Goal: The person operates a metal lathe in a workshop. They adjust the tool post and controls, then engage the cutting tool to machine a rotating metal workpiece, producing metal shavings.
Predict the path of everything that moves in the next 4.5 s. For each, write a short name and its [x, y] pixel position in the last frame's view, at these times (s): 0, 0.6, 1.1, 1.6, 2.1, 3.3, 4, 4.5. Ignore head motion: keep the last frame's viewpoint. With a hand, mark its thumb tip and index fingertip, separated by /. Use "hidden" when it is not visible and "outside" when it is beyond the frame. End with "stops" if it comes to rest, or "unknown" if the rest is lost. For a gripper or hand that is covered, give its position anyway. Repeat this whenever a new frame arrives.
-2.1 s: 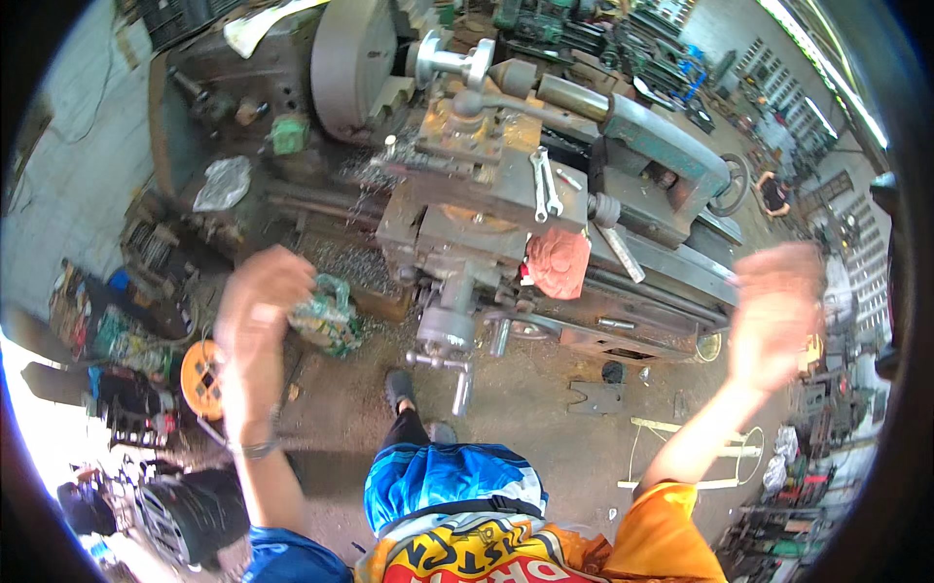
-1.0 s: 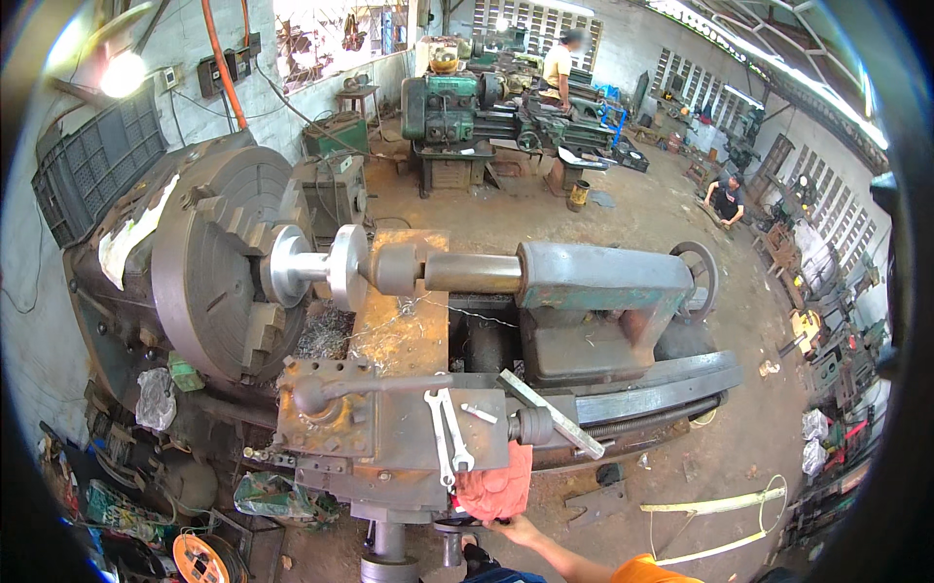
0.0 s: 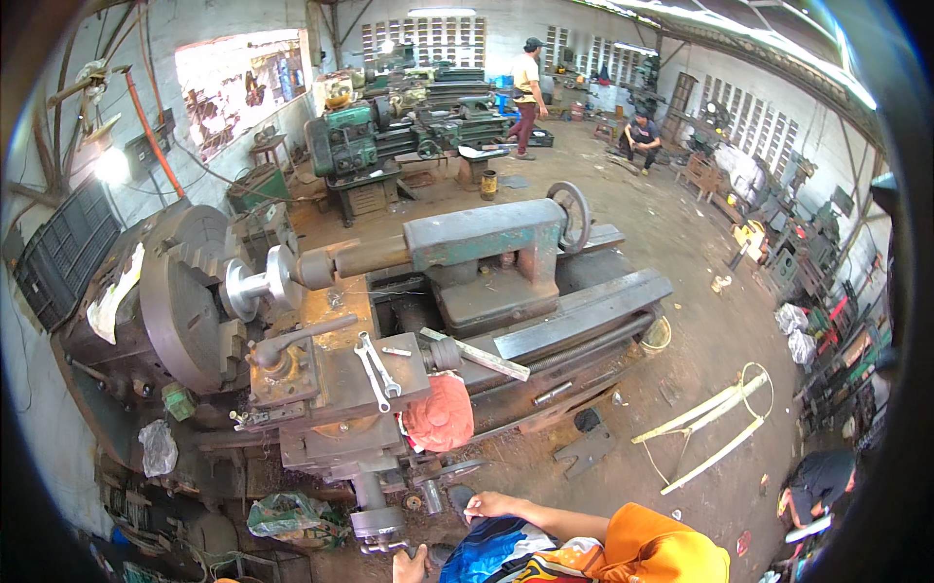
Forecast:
left hand: [425, 550]/[414, 544] [420, 544]/[418, 552] [416, 540]/[410, 544] [428, 549]/[418, 551] [432, 543]/[432, 557] [437, 547]/[430, 556] [430, 547]/[422, 558] [435, 542]/[426, 547]
right hand: [463, 516]/[469, 516] [476, 526]/[478, 522] [474, 507]/[478, 504] [475, 501]/[478, 500] [472, 506]/[475, 505] [472, 463]/[481, 457] [400, 387]/[391, 378] [279, 392]/[271, 384]

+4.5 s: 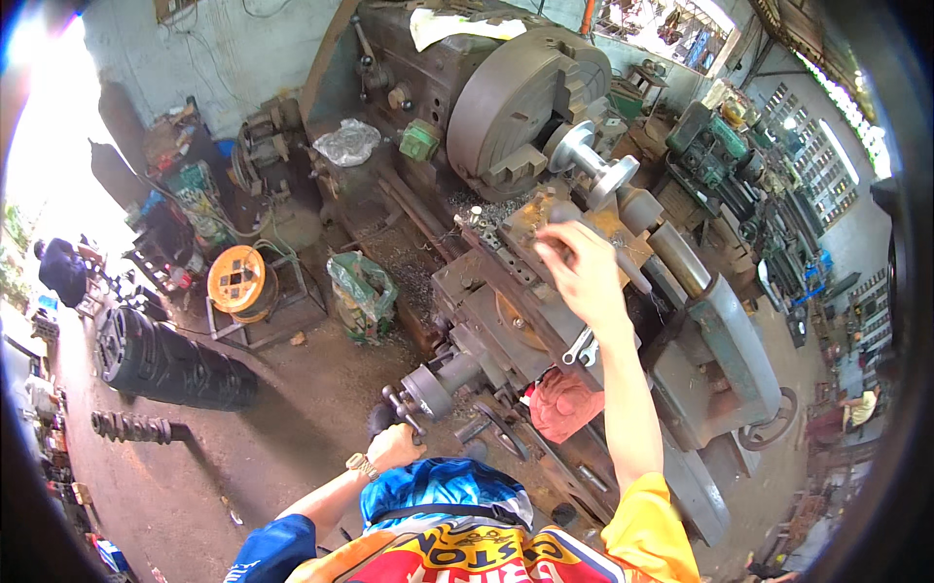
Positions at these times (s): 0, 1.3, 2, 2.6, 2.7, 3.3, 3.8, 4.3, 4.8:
square metal tube: [635, 410] [635, 410] [635, 410] [635, 410] [635, 410] [634, 415] [663, 382] [652, 369] [656, 361]
tool post locking lever with ball hub: [598, 238] [623, 248] [606, 240] stops
left hand: [424, 448]/[412, 439] [445, 465]/[427, 460] [437, 455]/[418, 446] [420, 450]/[402, 452] stops
right hand: [543, 251]/[545, 239] [654, 281]/[669, 286] [661, 291]/[668, 293] [607, 383]/[617, 380] [632, 407]/[643, 406] [623, 452]/[624, 451] [631, 452]/[640, 453] [654, 437]/[667, 436] [663, 427]/[677, 424]

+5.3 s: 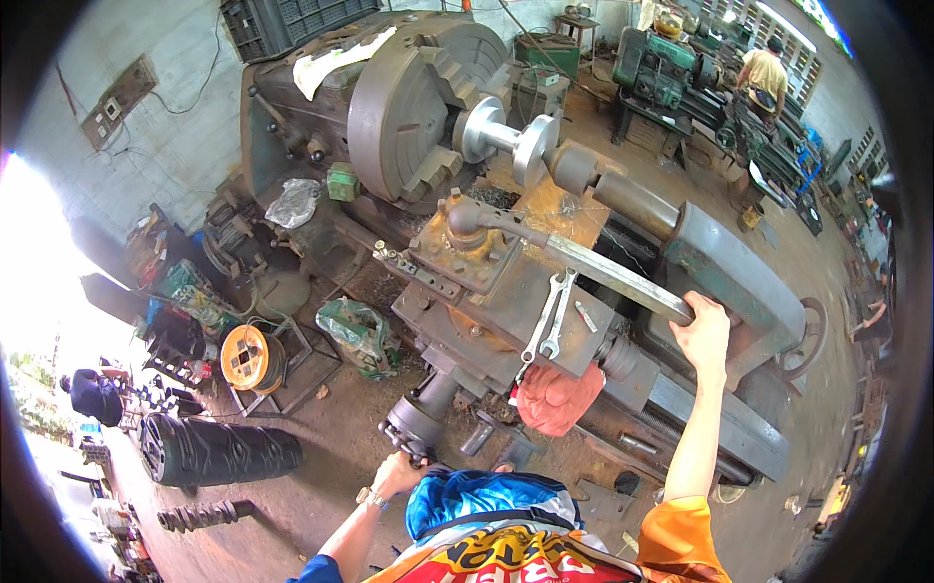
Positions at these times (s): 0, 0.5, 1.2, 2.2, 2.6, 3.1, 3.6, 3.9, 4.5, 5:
square metal tube: [620, 278] [614, 274] [610, 281] [624, 284] [614, 286] [618, 277] [620, 265] [620, 269] [683, 341] [684, 327]
left hand: [429, 464]/[412, 463] [421, 469]/[407, 472] [416, 471]/[404, 474] [594, 270]/[587, 266] [594, 273]/[591, 268] [598, 267]/[593, 260] [598, 261]/[595, 253] [601, 269]/[601, 259] [594, 239]/[579, 225] [582, 231]/[575, 228]
right hand: [675, 322]/[688, 307] [674, 308]/[688, 300] [672, 309]/[685, 302] [729, 330]/[716, 313] [687, 311]/[679, 276] [704, 321]/[691, 289] [711, 286]/[685, 271] [700, 285]/[681, 285] [730, 374]/[719, 369] [724, 357]/[706, 366]

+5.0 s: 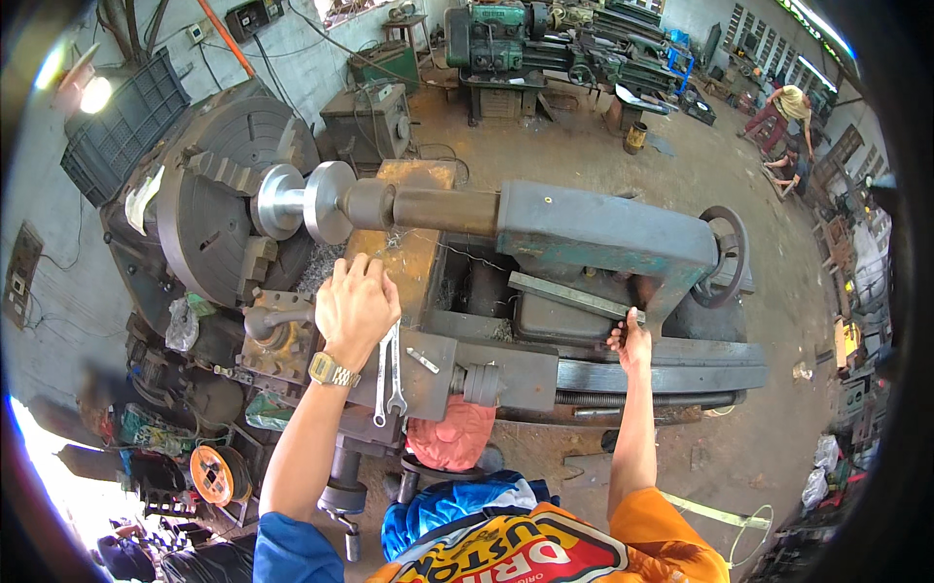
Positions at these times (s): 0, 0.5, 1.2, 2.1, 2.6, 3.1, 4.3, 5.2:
tool post locking lever with ball hub: [299, 315] [303, 309] [312, 302] [293, 279] [243, 322] [290, 348] stops
square tool post with cutting tool: [276, 347] [276, 347] [276, 347] [276, 347] [276, 347] [276, 347] [296, 347] [295, 343]
left hand: [383, 277]/[376, 276] [388, 277]/[377, 279] [399, 280]/[387, 292] [349, 227]/[341, 229] [212, 324]/[216, 322] [318, 414]/[248, 395] [331, 394]/[252, 388] [266, 371]/[266, 303]
right hand: [635, 309]/[619, 325] [609, 175]/[603, 193] [570, 177]/[581, 183] [579, 178]/[596, 184] [582, 176]/[596, 184] [585, 174]/[601, 182] [617, 177]/[625, 181] [612, 185]/[625, 192]

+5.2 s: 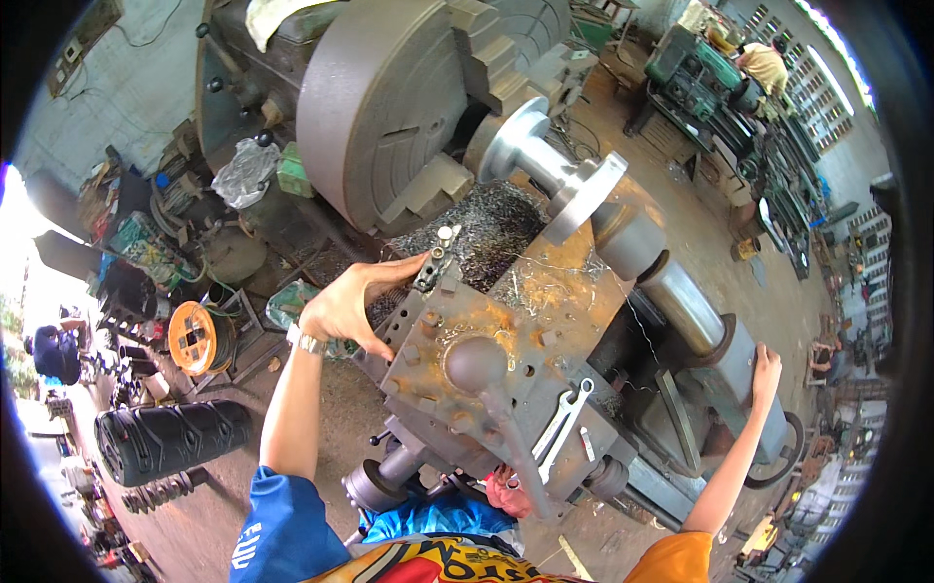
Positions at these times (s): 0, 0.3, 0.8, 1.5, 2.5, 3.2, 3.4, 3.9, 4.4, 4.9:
tool post locking lever with ball hub: [505, 421] [505, 421] [505, 421] [505, 421] [505, 421] [505, 421] [505, 421] [505, 421] [505, 421] [477, 435]
square tool post with cutting tool: [461, 357] [463, 353] [463, 359] [472, 359] [470, 352] [478, 358] [482, 363] [477, 367] [497, 361] [479, 363]
left hand: [392, 366]/[422, 259] [398, 351]/[445, 251] [392, 317]/[393, 287] [399, 331]/[420, 294] [410, 323]/[434, 292] [421, 318]/[448, 287] [424, 322]/[450, 289] [433, 329]/[458, 294] stops
right hand: [761, 346]/[761, 354] [763, 341]/[760, 351] [759, 332]/[758, 337] [584, 320]/[571, 297] [548, 346]/[546, 326] [630, 423]/[622, 383] [596, 485]/[580, 436] [638, 373]/[627, 342] [633, 335]/[609, 307] [473, 565]/[462, 554]

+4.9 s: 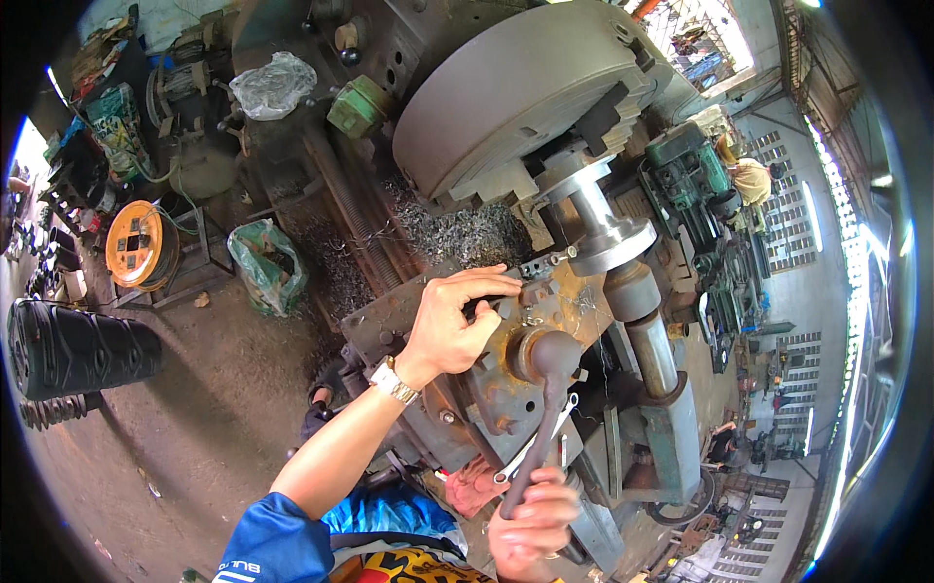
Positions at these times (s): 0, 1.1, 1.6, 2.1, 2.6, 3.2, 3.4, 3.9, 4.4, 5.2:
tool post locking lever with ball hub: [549, 417] [571, 334] [565, 329] [577, 343] [583, 352] [581, 370] [580, 371] [582, 391] stops
slim silver combination wrench: [520, 456] [520, 456] [520, 456] [520, 456] [520, 456] [520, 456] [520, 456] [535, 433] [536, 444] [571, 319]
left hand: [483, 314]/[513, 287] [365, 294]/[386, 264] [539, 333]/[555, 314] [534, 316]/[555, 299] [551, 316]/[572, 300] [540, 326]/[562, 310] [532, 314]/[558, 298] [514, 306]/[540, 286] [511, 319]/[536, 297] [524, 341]/[537, 314]
right hand: [523, 544]/[514, 534] [622, 353]/[622, 337] [589, 352]/[590, 351] [586, 364]/[590, 375] [590, 370]/[590, 384] [582, 386]/[581, 396] [576, 388]/[580, 398] [467, 475]/[488, 463] [508, 466]/[526, 460] [571, 344]/[573, 321]

